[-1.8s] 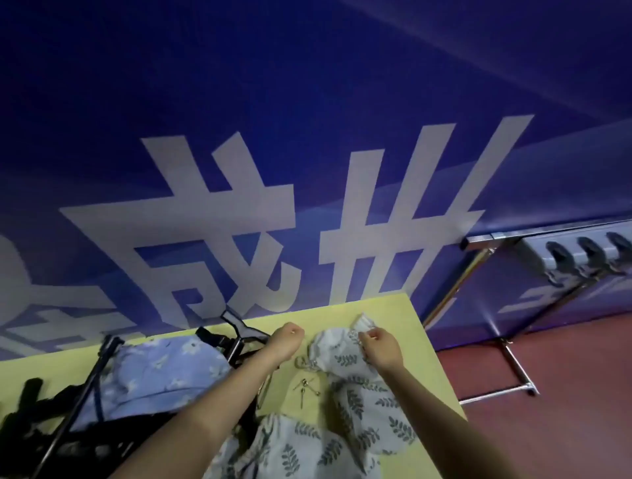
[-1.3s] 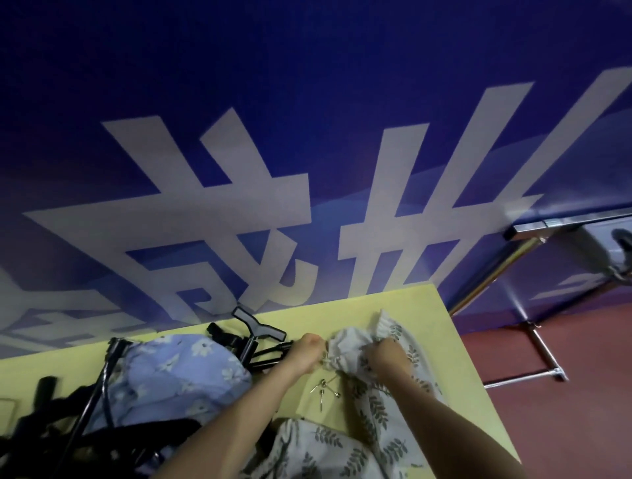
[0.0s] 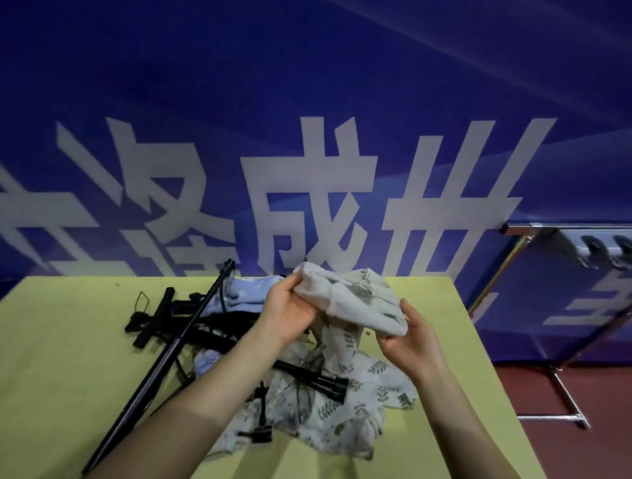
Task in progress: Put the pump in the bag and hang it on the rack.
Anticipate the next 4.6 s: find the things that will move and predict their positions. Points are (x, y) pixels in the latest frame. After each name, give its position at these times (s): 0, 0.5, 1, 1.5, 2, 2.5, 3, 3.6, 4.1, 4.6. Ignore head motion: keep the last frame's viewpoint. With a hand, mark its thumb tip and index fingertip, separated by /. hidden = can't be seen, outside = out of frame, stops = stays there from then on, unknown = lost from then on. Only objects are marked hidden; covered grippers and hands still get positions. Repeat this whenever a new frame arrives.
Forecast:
white leaf-print drawstring bag: (346, 308) (343, 352) (337, 367) (346, 377) (344, 376) (343, 375) (365, 376) (393, 363) (397, 370) (407, 359)
left hand: (304, 270)/(326, 270) (330, 334)/(319, 316) (311, 313)/(321, 321) (311, 329)/(313, 339) (312, 331)/(313, 339) (317, 330)/(316, 338) (357, 322)/(370, 340) (378, 321)/(378, 321) (375, 324)/(380, 334) (363, 307)/(377, 315)
right hand: (395, 304)/(371, 289) (386, 331)/(365, 338) (366, 351)/(364, 360) (364, 332)/(370, 330) (367, 331)/(370, 335) (371, 348)/(378, 356) (368, 351)/(365, 365) (412, 352)/(416, 368) (419, 357)/(413, 359) (426, 369)/(425, 347)

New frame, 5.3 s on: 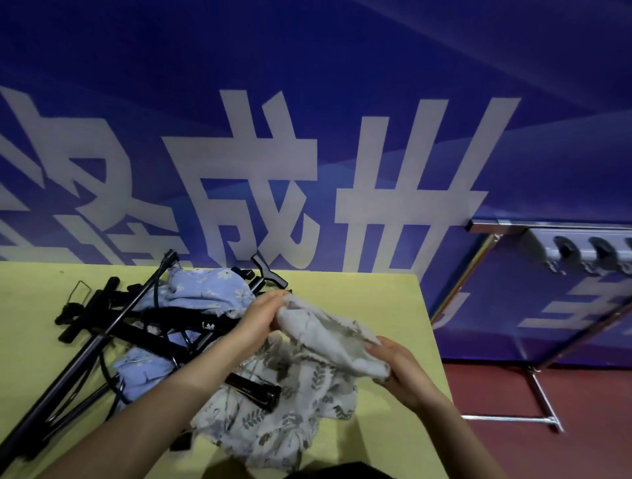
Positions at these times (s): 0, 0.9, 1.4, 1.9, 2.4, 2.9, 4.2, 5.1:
white leaf-print drawstring bag: (331, 351) (342, 372) (344, 368) stops
black T-handle bicycle pump: (84, 356) (84, 356) (84, 356) (84, 356) (86, 349) (59, 334) (191, 374) (208, 391)
left hand: (290, 300)/(295, 300) (300, 333)/(294, 324) (110, 363)/(120, 363) (62, 362)/(71, 367) (91, 328)/(98, 350) (87, 302)/(97, 321) (227, 338)/(214, 367) (259, 313)/(261, 344)
right hand: (361, 345)/(353, 345) (369, 346)/(377, 335) (234, 330)/(224, 337) (155, 315)/(173, 311) (149, 275)/(164, 275) (181, 245)/(176, 256) (370, 255)/(356, 257) (319, 272)/(296, 264)

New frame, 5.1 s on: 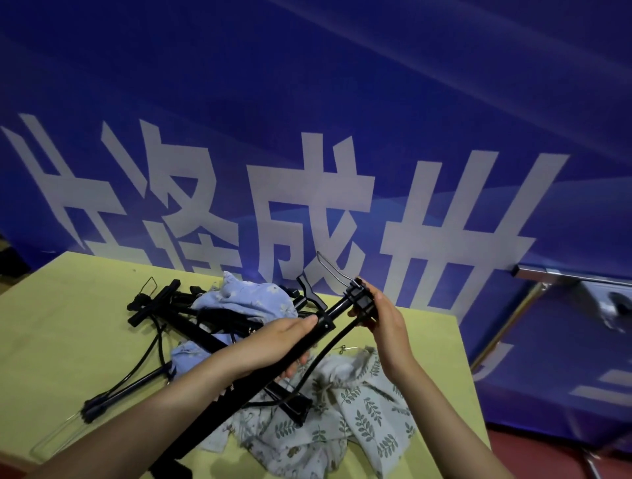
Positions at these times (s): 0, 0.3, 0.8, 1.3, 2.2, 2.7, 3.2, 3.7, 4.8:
black T-handle bicycle pump: (269, 375) (261, 372) (242, 357) (230, 329) (254, 303) (248, 292) (257, 291) (284, 277) (301, 295)
left hand: (316, 316)/(314, 345) (317, 302)/(315, 330) (265, 271)/(267, 292) (234, 269)/(229, 276) (268, 293)/(273, 297) (269, 286)/(265, 292) (286, 294)/(281, 296) (312, 285)/(305, 282) (318, 247)/(314, 256)
right hand: (372, 287)/(352, 278) (350, 294)/(332, 280) (294, 337)/(284, 361) (278, 379)/(273, 375) (316, 329)/(311, 344) (302, 351)/(289, 330) (316, 342)/(330, 337) (333, 338)/(320, 344) (381, 370)/(372, 371)

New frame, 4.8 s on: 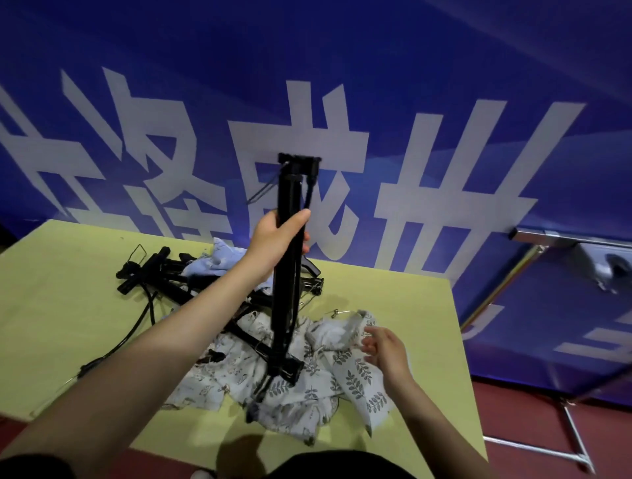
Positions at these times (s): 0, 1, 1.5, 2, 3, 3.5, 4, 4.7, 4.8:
white leaf-print drawstring bag: (354, 365) (344, 275) (320, 234) (333, 275) (351, 323) (304, 312) (289, 346) (259, 360) (259, 364)
black T-handle bicycle pump: (286, 262) (273, 323) (291, 327) (286, 347) (324, 335) (334, 281) (317, 289) (348, 297) (347, 301)
left hand: (305, 211)/(302, 221) (325, 305)/(323, 313) (344, 307)/(336, 325) (341, 310)/(339, 336) (329, 276)/(333, 294) (314, 256)/(320, 258) (314, 239)/(329, 244) (346, 272)/(359, 267) (344, 270)/(356, 280)
right hand: (371, 333)/(362, 334) (373, 311)/(366, 315) (364, 294)/(362, 309) (362, 314)/(350, 325) (352, 345)/(381, 358) (346, 319)/(347, 331) (325, 316)/(322, 308) (361, 256)/(367, 278) (367, 259)/(372, 281)

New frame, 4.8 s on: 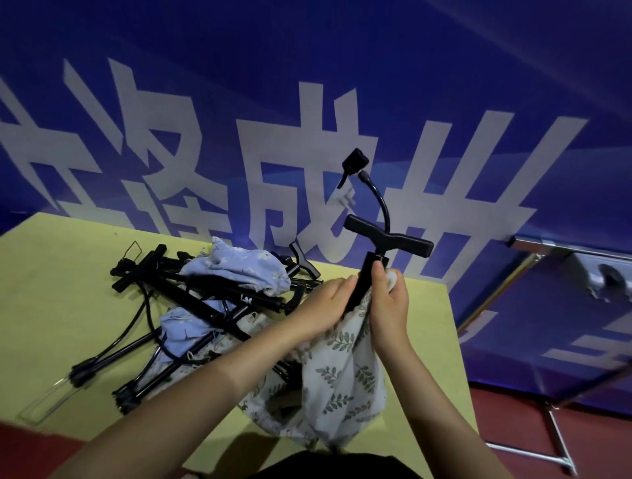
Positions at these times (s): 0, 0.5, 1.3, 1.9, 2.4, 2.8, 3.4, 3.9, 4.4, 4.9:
white leaf-print drawstring bag: (344, 370) (361, 372) (362, 369) (360, 372) (372, 372) (384, 359) (376, 353) (372, 347) (382, 345) (388, 359)
black T-handle bicycle pump: (355, 304) (377, 303) (375, 338) (367, 342) (372, 328) (390, 329) (385, 315) (390, 298) (398, 300) (391, 319)
left hand: (354, 273)/(364, 284) (336, 334)/(337, 344) (350, 273)/(362, 282) (352, 269)/(341, 269) (357, 282)/(352, 287) (385, 292)/(378, 300) (370, 283)/(359, 282) (307, 290)/(314, 284) (329, 270)/(334, 276) (351, 278)/(358, 275)
right hand: (377, 263)/(381, 285) (393, 273)/(395, 288) (379, 319)/(373, 302) (392, 333)/(380, 319) (424, 320)/(415, 325) (447, 294)/(424, 308) (404, 290)/(402, 289) (408, 276)/(407, 276) (424, 281)/(419, 282) (417, 295)/(412, 297)

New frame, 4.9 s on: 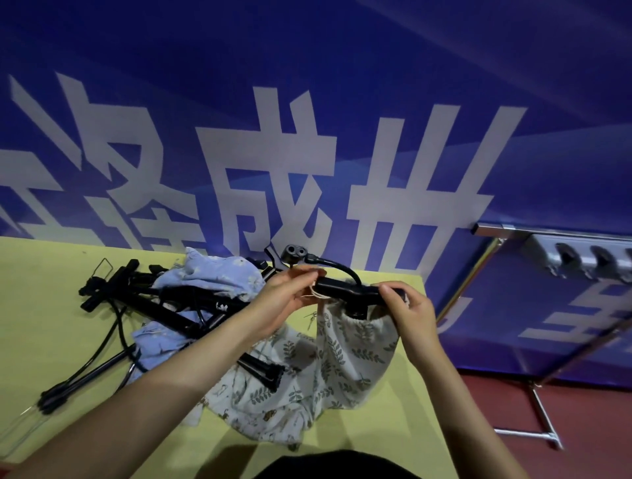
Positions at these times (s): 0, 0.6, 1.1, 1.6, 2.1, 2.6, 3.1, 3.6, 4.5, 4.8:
white leaf-print drawstring bag: (355, 351) (348, 348) (356, 348) (355, 354) (354, 359) (358, 357) (355, 360) (346, 370) (330, 338) (314, 338)
black T-handle bicycle pump: (357, 311) (336, 303) (340, 301) (349, 324) (346, 323) (349, 324) (359, 311) (327, 308) (321, 299) (323, 275)
left hand: (316, 275)/(323, 272) (320, 278)/(322, 266) (324, 277)/(326, 265) (334, 282)/(338, 274) (331, 273)/(330, 276) (334, 279)/(333, 281) (334, 279)/(344, 280) (332, 285)/(332, 280) (247, 207)/(265, 215) (326, 267)/(333, 250)
right hand: (380, 286)/(375, 288) (394, 296)/(390, 280) (416, 287)/(428, 305) (390, 273)/(384, 280) (382, 275)/(379, 285) (389, 274)/(376, 265) (364, 279)/(364, 274) (341, 282)/(341, 285) (345, 242)/(341, 253) (348, 248)/(339, 250)

